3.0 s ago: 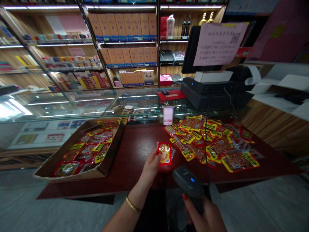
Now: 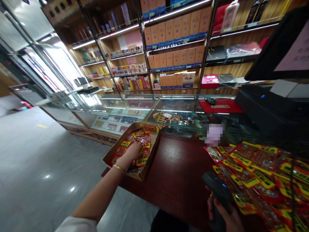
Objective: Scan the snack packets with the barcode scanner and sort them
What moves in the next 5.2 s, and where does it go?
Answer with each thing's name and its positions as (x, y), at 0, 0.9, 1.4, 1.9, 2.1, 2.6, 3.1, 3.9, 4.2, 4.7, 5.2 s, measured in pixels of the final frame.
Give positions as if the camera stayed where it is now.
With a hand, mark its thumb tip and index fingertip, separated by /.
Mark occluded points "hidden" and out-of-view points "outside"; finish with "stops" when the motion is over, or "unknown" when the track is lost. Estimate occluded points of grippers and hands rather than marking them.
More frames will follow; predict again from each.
black handheld barcode scanner: (218, 191) (218, 190) (218, 192) (215, 190) (216, 190) (216, 192) (221, 197) (231, 201) (230, 200) (227, 199) (227, 199)
long yellow-edged snack packet: hidden (142, 143) (177, 163) (176, 162) (176, 162) (180, 160) (181, 164) (232, 154) hidden hidden hidden
left hand: (141, 153)/(143, 146) (135, 142)/(137, 141) (175, 162)/(171, 160) (172, 165)/(170, 163) (170, 169)/(174, 164) (177, 171)/(174, 157) (176, 169)/(176, 164) (236, 155)/(231, 151) (222, 159)/(222, 149) (136, 147)/(135, 135) (142, 139)/(147, 135)
right hand: (214, 199)/(209, 197) (213, 199)/(210, 196) (213, 198)/(209, 193) (212, 198)/(210, 203) (211, 198)/(209, 201) (208, 199)/(206, 197) (214, 205)/(211, 206) (227, 206)/(216, 197) (229, 209)/(220, 201) (220, 207)/(215, 201) (219, 206)/(215, 201)

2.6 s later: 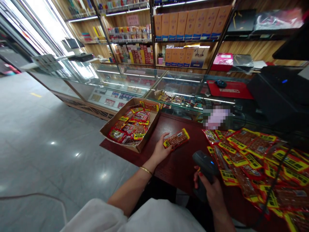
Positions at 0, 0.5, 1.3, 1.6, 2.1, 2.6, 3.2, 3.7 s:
black handheld barcode scanner: (206, 168) (210, 172) (218, 175) (217, 175) (214, 174) (214, 174) (211, 173) (203, 178)
long yellow-edged snack packet: (176, 139) (177, 143) (230, 137) hidden hidden hidden hidden hidden
narrow yellow-ended snack packet: hidden hidden hidden hidden hidden (144, 114) (177, 146) (166, 145)
left hand: (172, 148)/(171, 136) (171, 146)/(172, 142) (235, 138)/(229, 134) (220, 141)/(222, 132) (133, 123)/(133, 111) (140, 115)/(145, 112) (177, 149)/(180, 141) (167, 134)/(173, 141)
right hand: (198, 172)/(195, 171) (203, 177)/(198, 178) (214, 179)/(204, 172) (215, 181)/(207, 174) (207, 179)/(202, 174) (206, 178)/(202, 174) (203, 178)/(198, 177) (197, 188)/(194, 196)

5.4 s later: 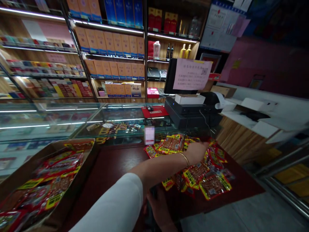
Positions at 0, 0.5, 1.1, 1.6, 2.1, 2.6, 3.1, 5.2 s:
black handheld barcode scanner: hidden (154, 189) (150, 187) (150, 187) (148, 195) (146, 201) (148, 199) hidden
long yellow-edged snack packet: hidden hidden hidden (88, 172) (114, 190) (115, 194) (118, 194) hidden
left hand: (204, 153)/(207, 150) (183, 161)/(194, 157) (30, 197)/(33, 187) (73, 168)/(79, 164) (102, 200)/(109, 194) (103, 198)/(106, 189) (106, 198)/(108, 186) (65, 162)/(65, 166)

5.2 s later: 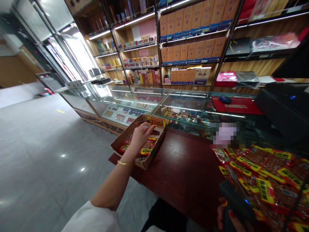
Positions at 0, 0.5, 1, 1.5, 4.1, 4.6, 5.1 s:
black handheld barcode scanner: hidden (229, 199) (221, 198) (221, 197) hidden (225, 206) (218, 206)
small clear snack packet: (154, 130) (182, 159) (180, 159) (183, 160) hidden hidden hidden
small orange-brown snack packet: hidden hidden hidden hidden (142, 135) (182, 164) (183, 164)
left hand: (155, 127)/(153, 130) (183, 161)/(182, 155) (179, 162)/(179, 157) (181, 162)/(181, 156) (140, 140)/(140, 138) (177, 168)/(183, 167) (177, 169)/(182, 167)

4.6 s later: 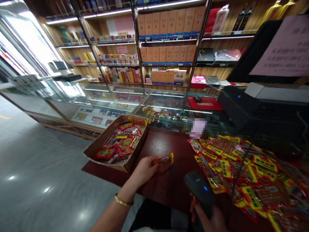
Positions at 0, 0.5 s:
right hand: (193, 199)/(189, 206) (188, 201)/(188, 213)

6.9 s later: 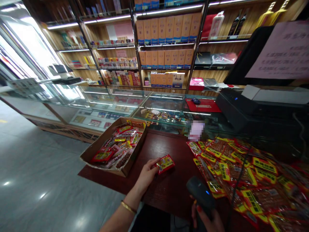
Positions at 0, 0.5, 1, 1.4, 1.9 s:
black handheld barcode scanner: (201, 195) (189, 194) (184, 191) stops
small red snack packet with yellow label: (165, 164) (154, 155) (150, 152) stops
left hand: (160, 168)/(160, 159) (152, 159)/(152, 155) (149, 158)/(146, 154) stops
right hand: (196, 203)/(190, 202) (185, 203)/(182, 212) (179, 200)/(175, 211) (180, 202)/(177, 214) (180, 204)/(178, 217)

